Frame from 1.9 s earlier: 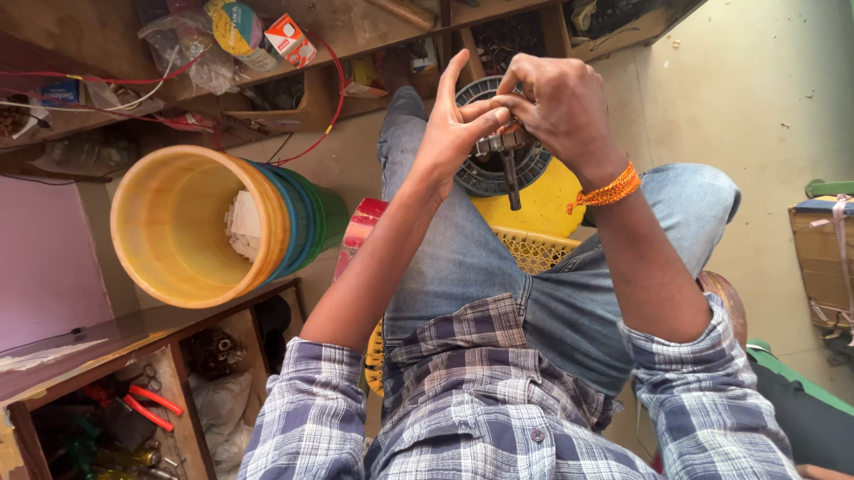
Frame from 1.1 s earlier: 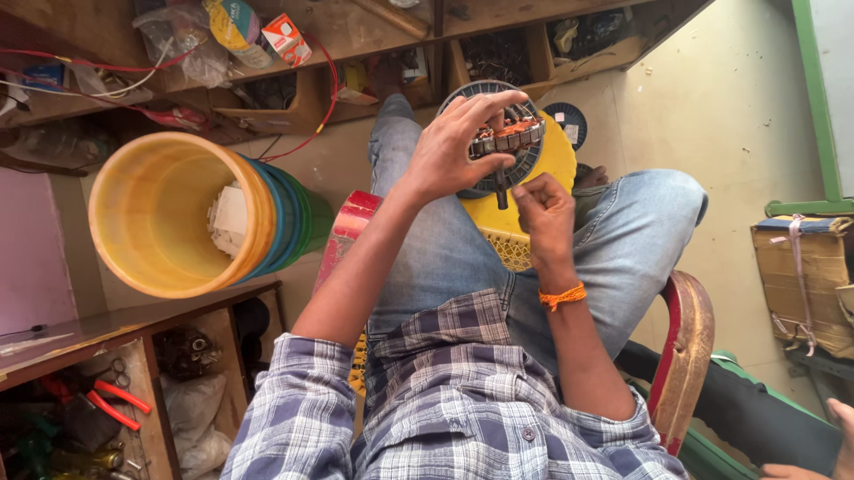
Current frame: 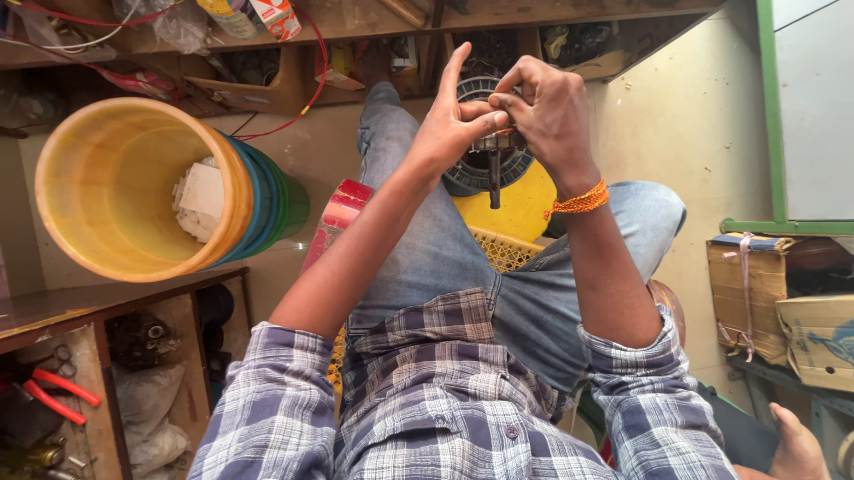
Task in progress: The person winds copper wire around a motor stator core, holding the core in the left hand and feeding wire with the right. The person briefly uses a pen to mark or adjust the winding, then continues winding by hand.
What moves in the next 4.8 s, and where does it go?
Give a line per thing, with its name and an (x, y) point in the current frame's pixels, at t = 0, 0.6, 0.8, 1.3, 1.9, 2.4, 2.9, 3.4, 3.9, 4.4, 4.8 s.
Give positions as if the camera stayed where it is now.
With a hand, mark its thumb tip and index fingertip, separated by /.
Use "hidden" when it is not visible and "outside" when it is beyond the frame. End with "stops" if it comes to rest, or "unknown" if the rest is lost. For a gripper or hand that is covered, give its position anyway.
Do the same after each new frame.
left hand: (504, 115)/(460, 45) (482, 132)/(493, 57) (494, 158)/(508, 87) (512, 155)/(508, 128) (509, 148)/(510, 119) (505, 155)/(512, 124) (500, 106)/(459, 43) (489, 133)/(516, 74) (473, 111)/(486, 91) outside outside
right hand: (496, 96)/(509, 92) (487, 168)/(496, 173) (495, 168)/(500, 172) (537, 205)/(540, 200) (520, 95)/(526, 99) (520, 93)/(526, 96) (496, 76)/(508, 71) (500, 152)/(509, 153) (510, 164)/(514, 182) (499, 126)/(495, 129) (511, 138)/(504, 139)

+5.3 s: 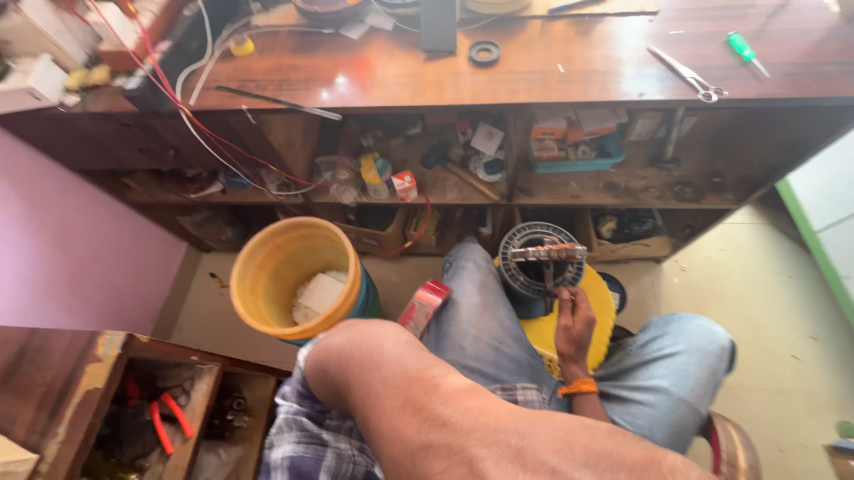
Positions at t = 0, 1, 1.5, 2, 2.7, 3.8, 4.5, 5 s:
motor stator with copper windings and shaft: (548, 253) (548, 253) (548, 253) (548, 253) (550, 266) (544, 267) (558, 278) (563, 282)
grey marker pen with blue end: (576, 4) (576, 4) (576, 4) (574, 13) (590, 254) hidden (627, 266) (599, 251)
blue pen cap: (556, 9) (556, 9) (556, 9) (559, 15) (573, 243) hidden hidden hidden
left hand: outside (512, 288)/(512, 237) (503, 308)/(493, 259) (506, 327)/(507, 291) (521, 300)/(529, 288) (376, 219)/(374, 219) (549, 292)/(544, 259) (557, 292)/(555, 268)
right hand: (566, 284)/(558, 288) (592, 291)/(590, 293) (666, 117)/(661, 123) (572, 24)/(570, 7) (605, 273)/(601, 260) (564, 391)/(569, 362) (608, 287)/(616, 280) (576, 290)/(581, 277)

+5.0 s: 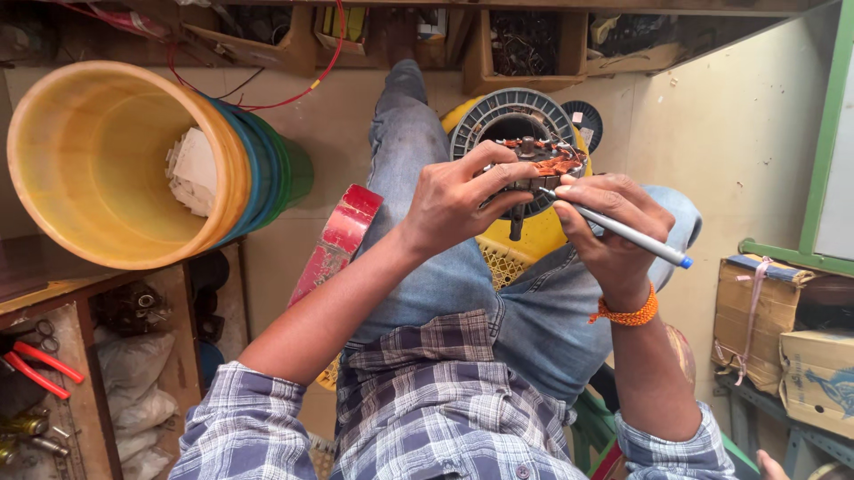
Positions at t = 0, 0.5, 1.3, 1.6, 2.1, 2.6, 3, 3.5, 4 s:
grey marker pen with blue end: (619, 229) (618, 217) (611, 222) (610, 219) (610, 218) (668, 230) (574, 271) (541, 289) (489, 263)
blue pen cap: hidden hidden hidden hidden hidden hidden (417, 168) (431, 175) (435, 181)
left hand: (527, 199)/(531, 168) (525, 194)/(527, 172) (524, 189)/(528, 166) (525, 188)/(528, 166) (526, 187)/(529, 164) (515, 186)/(513, 151) (376, 104)/(474, 109) (403, 108)/(472, 121) (409, 102)/(412, 73)
right hand: (555, 200)/(565, 186) (554, 190)/(561, 180) (548, 189)/(554, 178) (548, 189)/(555, 176) (550, 185)/(557, 173) (597, 182)/(617, 169) (560, 252)/(574, 220) (531, 253)/(526, 228) (487, 241)/(486, 219)

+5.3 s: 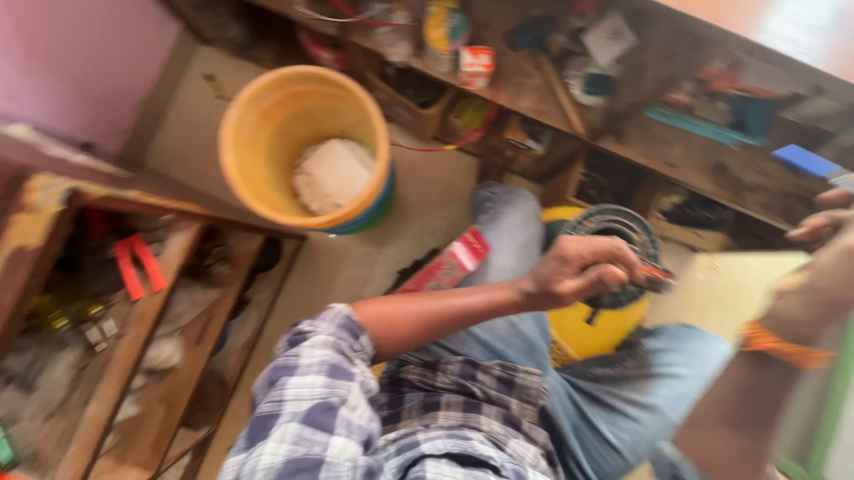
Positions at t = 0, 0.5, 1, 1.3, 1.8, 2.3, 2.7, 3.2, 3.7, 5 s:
motor stator with copper windings and shaft: (640, 273) hidden hidden hidden (633, 281) (616, 269) (617, 266) (625, 268) (622, 269) (607, 264)
left hand: (619, 273)/(629, 274) (668, 275)/(669, 262) (675, 257)/(679, 243) (656, 295)/(652, 278) (623, 279)/(618, 269) (602, 235)/(596, 233) (607, 286)/(599, 278) (603, 293)/(617, 256) (591, 297)/(621, 251) (625, 257)/(625, 173)
right hand: outside/(839, 201) (689, 259)/(705, 232) (597, 235)/(602, 217) (670, 284)/(665, 261) (658, 279)/(651, 261) (656, 283)/(651, 266) (645, 287)/(645, 269) (669, 281)/(665, 269) (574, 291)/(587, 286) (627, 237)/(642, 245)

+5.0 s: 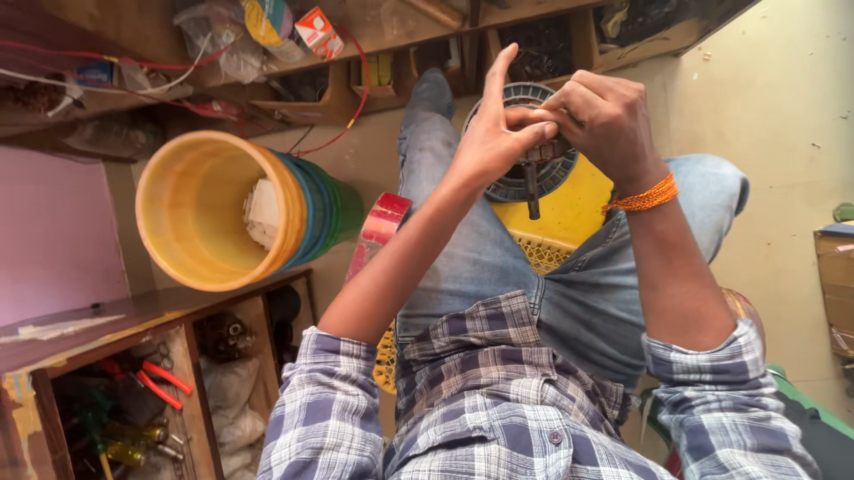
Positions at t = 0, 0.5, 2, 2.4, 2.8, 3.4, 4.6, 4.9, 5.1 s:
left hand: (552, 127)/(507, 43) (512, 144)/(517, 46) (533, 129)/(513, 55) (529, 132)/(529, 57) (511, 137)/(501, 46) (514, 143)/(527, 114) (538, 118)/(496, 55) (527, 145)/(520, 44) (522, 141)/(540, 64)
right hand: (540, 108)/(557, 106) (530, 178)/(536, 191) (532, 105)/(538, 103) (538, 155)/(545, 151) (525, 170)/(530, 171) (537, 163)/(541, 160) (532, 101)/(543, 96) (532, 150)/(545, 146) (536, 175)/(544, 179)

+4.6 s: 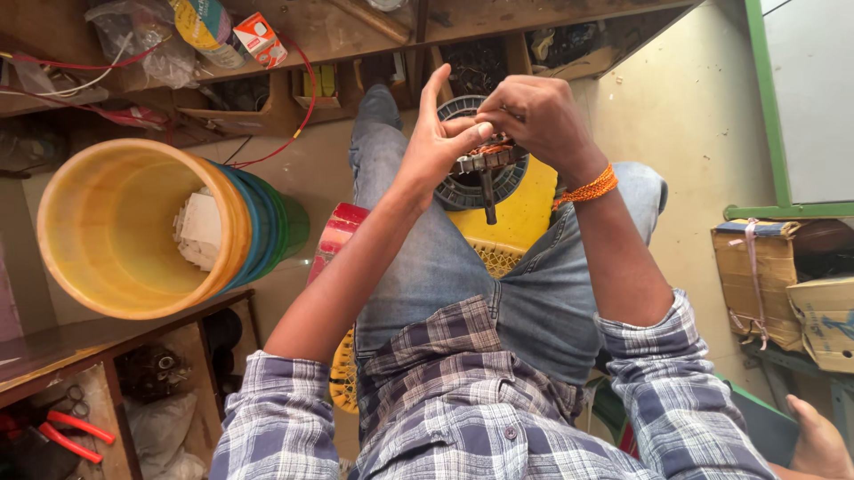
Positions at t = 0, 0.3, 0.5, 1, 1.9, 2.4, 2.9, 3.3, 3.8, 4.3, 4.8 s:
left hand: (488, 129)/(445, 70) (478, 155)/(470, 60) (475, 151)/(490, 79) (502, 170)/(491, 145) (479, 154)/(474, 68) (494, 180)/(495, 124) (505, 168)/(491, 143) (505, 166)/(491, 142) (506, 170)/(493, 148) (491, 145)/(461, 66) (472, 150)/(480, 92)
right hand: (482, 113)/(492, 108) (485, 159)/(497, 155) (487, 184)/(495, 187) (536, 159)/(543, 159) (493, 167)/(502, 166) (507, 182)/(512, 190) (518, 134)/(520, 133) (510, 130)/(515, 131) (498, 122)/(508, 122) (486, 128)/(492, 128) (489, 184)/(494, 190)

